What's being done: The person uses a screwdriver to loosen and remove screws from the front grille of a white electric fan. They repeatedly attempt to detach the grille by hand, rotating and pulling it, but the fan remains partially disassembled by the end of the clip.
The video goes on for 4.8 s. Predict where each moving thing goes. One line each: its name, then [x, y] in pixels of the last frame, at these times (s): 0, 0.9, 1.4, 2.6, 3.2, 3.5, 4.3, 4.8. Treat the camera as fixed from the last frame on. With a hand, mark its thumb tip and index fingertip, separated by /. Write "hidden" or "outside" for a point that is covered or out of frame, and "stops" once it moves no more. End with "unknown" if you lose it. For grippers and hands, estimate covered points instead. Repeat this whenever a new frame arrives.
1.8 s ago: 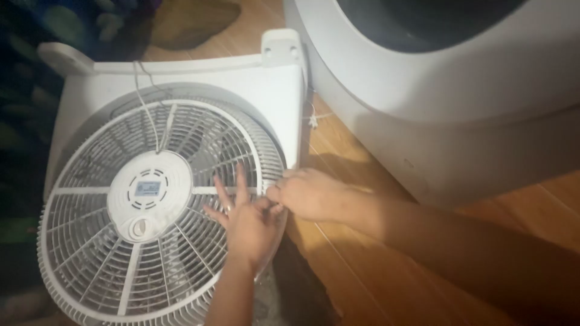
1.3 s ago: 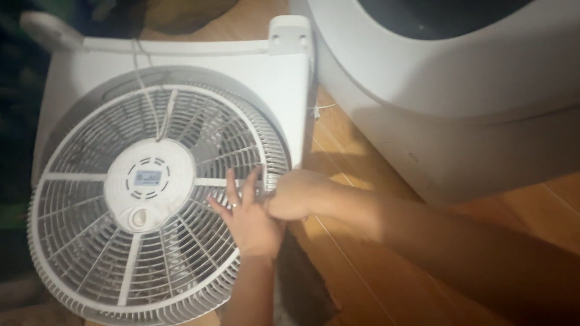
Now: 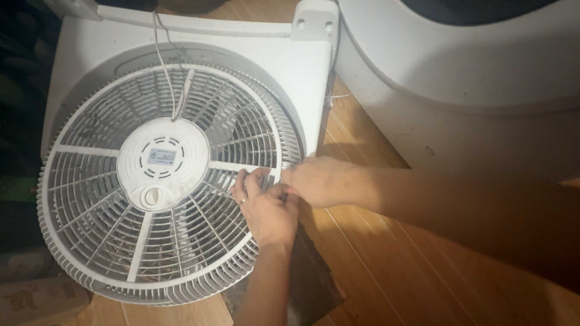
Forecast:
round white fan head with grille: [168, 181] [192, 175] [194, 184] [167, 206] [144, 246] [162, 226] [166, 244] [142, 250]
white plastic fan stand: [199, 38] [199, 38] [199, 38] [182, 50] [154, 61] stops
small black-handled screwdriver: [283, 187] [267, 187] [258, 187] hidden hidden hidden outside [292, 291]
left hand: [298, 195]/[294, 193] [303, 196]/[293, 185] [274, 188]/[269, 186] [298, 232]/[289, 229] [273, 230]/[251, 236] [75, 295]/[84, 300] [101, 316]/[126, 303] [296, 313]/[288, 293]
right hand: [298, 190]/[298, 186] [300, 194]/[294, 188] [335, 190]/[334, 185] [304, 146]/[302, 148] [293, 141]/[298, 129] [288, 158]/[298, 177] [293, 186]/[305, 187] [307, 256]/[315, 263]

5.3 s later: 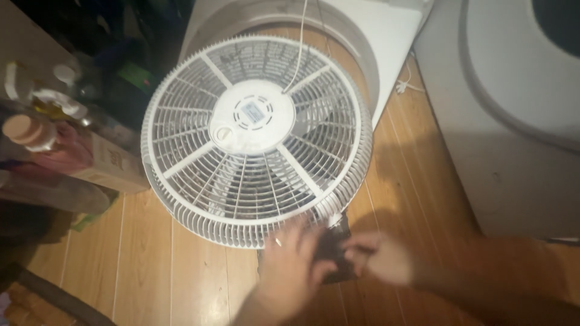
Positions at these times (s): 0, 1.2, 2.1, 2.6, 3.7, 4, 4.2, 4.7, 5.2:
round white fan head with grille: [256, 140] [253, 129] [245, 129] [225, 148] [224, 146] [226, 148] [226, 145] [227, 136] [226, 126]
small black-handled screwdriver: [349, 250] [344, 232] hidden hidden hidden hidden hidden [328, 219] [327, 217]
left hand: [331, 267]/[322, 222] [313, 245]/[312, 174] [318, 240]/[314, 175] [313, 233]/[329, 207] [315, 239]/[330, 199] [319, 239]/[329, 194] [318, 238]/[330, 199] [319, 231]/[326, 217] [315, 226]/[321, 217]
right hand: [347, 256]/[341, 257] [348, 240]/[356, 245] [337, 228]/[342, 234] [327, 230]/[324, 224] [345, 243]/[338, 241] [344, 241]/[336, 231] [340, 232]/[338, 218] [329, 229]/[339, 220] [331, 233]/[336, 227]

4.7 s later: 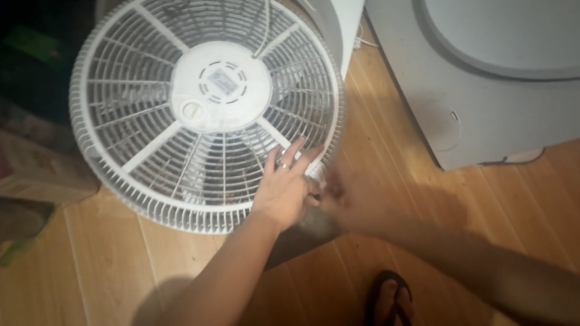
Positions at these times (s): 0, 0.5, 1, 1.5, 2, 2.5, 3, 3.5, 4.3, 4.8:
round white fan head with grille: [210, 104] [208, 98] [212, 96] [214, 96] [221, 105] [231, 108] [230, 109] [242, 108] [236, 97] [235, 104]
left hand: [313, 206]/[320, 191] [309, 201]/[314, 191] [312, 195]/[318, 188] [311, 193]/[315, 184] [312, 200]/[313, 198] [313, 198]/[314, 188] [315, 189]/[314, 182] [309, 201]/[309, 192] [312, 194]/[315, 187] [316, 195]/[322, 186]
right hand: [324, 203]/[332, 193] [325, 207]/[327, 200] [334, 196]/[330, 189] [316, 193]/[324, 188] [324, 196]/[326, 195] [326, 195]/[323, 191] [326, 186]/[322, 182] [320, 191]/[317, 184] [322, 184]/[327, 179] [326, 181]/[317, 178]

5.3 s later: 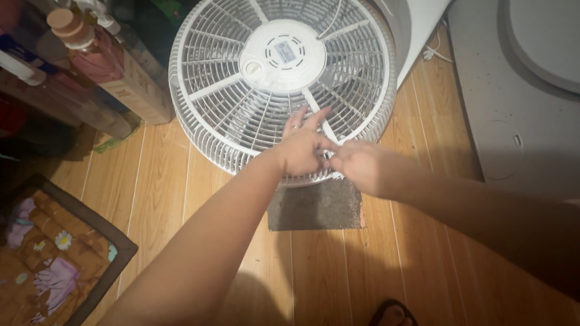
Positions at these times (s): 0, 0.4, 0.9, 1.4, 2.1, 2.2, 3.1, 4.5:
round white fan head with grille: [283, 75] [282, 74] [283, 74] [287, 78] [289, 77] [290, 75] [291, 77] [315, 83]
small black-handled screwdriver: hidden [334, 161] hidden hidden hidden hidden hidden [406, 220]
left hand: [328, 175]/[338, 165] [329, 177]/[331, 171] [327, 177]/[331, 173] [323, 145]/[347, 136] [337, 149]/[349, 130] [332, 157]/[350, 132] [335, 149]/[344, 131] [290, 157]/[292, 117]
right hand: [349, 171]/[336, 168] [346, 171]/[331, 159] [340, 175]/[346, 175] [332, 170]/[327, 163] [337, 170]/[340, 170] [330, 163]/[327, 160] [326, 172]/[329, 172] [396, 222]/[402, 226]

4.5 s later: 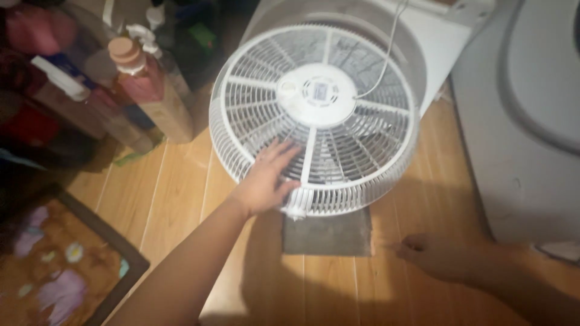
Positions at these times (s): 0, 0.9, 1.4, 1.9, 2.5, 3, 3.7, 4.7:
round white fan head with grille: [314, 118] [308, 119] [313, 120] [293, 128] [300, 116] [305, 122] [297, 121] [297, 121]
small black-handled screwdriver: [405, 245] [400, 241] [377, 250] [423, 217] [422, 212] [403, 227] [394, 234] [406, 233]
small white plastic ring: [295, 213] [295, 213] [295, 213] [237, 199] [236, 184] [236, 197] [229, 213] [245, 219]
left hand: [296, 185]/[297, 149] [256, 204]/[268, 202] [267, 207]/[273, 209] [226, 197]/[231, 194] [228, 189]/[229, 187] [239, 203]/[231, 193] [247, 211]/[238, 203] [247, 201]/[250, 203]
right hand: [396, 248]/[401, 252] [394, 245]/[400, 247] [379, 250]/[381, 247] [432, 211]/[426, 216] [430, 205]/[424, 211] [411, 219]/[409, 225] [399, 224]/[399, 229] [391, 218]/[402, 235]

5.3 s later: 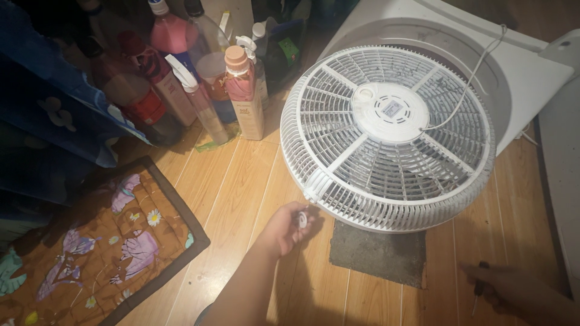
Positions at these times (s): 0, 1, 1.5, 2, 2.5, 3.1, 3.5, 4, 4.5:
small black-handled screwdriver: [479, 284] [471, 290] [473, 274] [466, 273] [428, 274] [426, 252] outside hidden hidden
small white plastic ring: [302, 220] [321, 223] [331, 226] [345, 241] [389, 281] [394, 255] outside hidden hidden
left hand: [305, 206]/[311, 209] [319, 206]/[334, 209] [323, 225]/[343, 213] [334, 241]/[357, 228] [382, 281]/[380, 249] [395, 258]/[393, 220] outside unknown
right hand: [465, 263]/[477, 286] [457, 269]/[468, 292] [453, 269]/[474, 293] [448, 271]/[454, 283] [407, 279]/[408, 276] [412, 253]/[409, 259] outside unknown

